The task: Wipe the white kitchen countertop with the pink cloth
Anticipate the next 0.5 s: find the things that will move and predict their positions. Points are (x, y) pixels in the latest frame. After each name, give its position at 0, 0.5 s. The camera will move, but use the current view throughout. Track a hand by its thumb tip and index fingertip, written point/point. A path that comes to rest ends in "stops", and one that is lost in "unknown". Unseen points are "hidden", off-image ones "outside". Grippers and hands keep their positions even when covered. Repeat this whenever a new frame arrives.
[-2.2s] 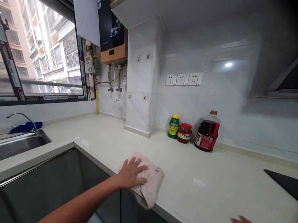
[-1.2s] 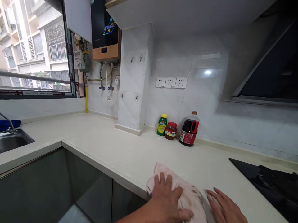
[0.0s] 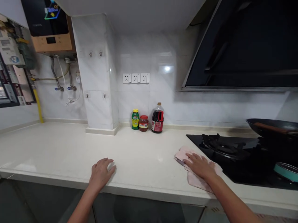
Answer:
pink cloth: (198, 168) (154, 179)
right hand: (186, 161)/(186, 156) (146, 184)/(143, 174)

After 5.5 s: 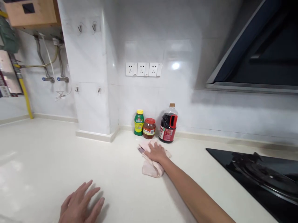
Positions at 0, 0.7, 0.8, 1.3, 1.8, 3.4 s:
pink cloth: (154, 158) (127, 192) (149, 179) outside outside outside
left hand: (95, 202)/(98, 189) (92, 198)/(92, 185) (92, 198)/(92, 187) (96, 198)/(95, 187) (98, 198)/(97, 187) (100, 191)/(98, 186)
right hand: (142, 152)/(149, 144) (118, 186)/(116, 171) (141, 174)/(139, 163) outside/(233, 207) (198, 202)/(201, 185) outside

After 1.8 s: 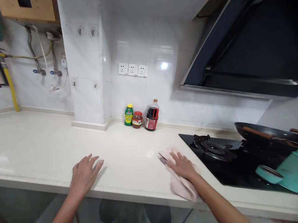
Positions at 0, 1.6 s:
pink cloth: (180, 173) (261, 203)
right hand: (166, 162)/(170, 154) (259, 212)/(257, 199)

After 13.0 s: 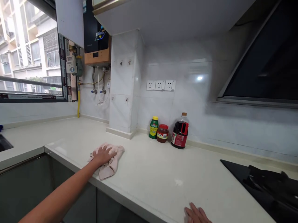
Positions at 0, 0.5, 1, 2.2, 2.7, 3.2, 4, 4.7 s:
pink cloth: (108, 160) (145, 172) (146, 197) (202, 182) (142, 175) (154, 199) (224, 205) (162, 161)
left hand: (115, 153)/(114, 149) (157, 172)/(151, 161) (144, 201)/(146, 177) (120, 169)/(119, 163) (121, 169)/(122, 162) (119, 169)/(121, 162) (120, 173)/(121, 164) (121, 172)/(122, 165)

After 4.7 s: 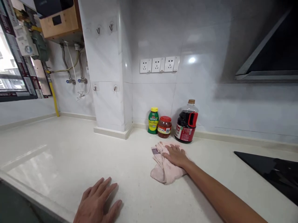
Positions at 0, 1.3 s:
pink cloth: (168, 164) (167, 170)
left hand: (116, 202)/(117, 185) (112, 195)/(111, 183)
right hand: (163, 153)/(166, 146) (163, 162)/(162, 154)

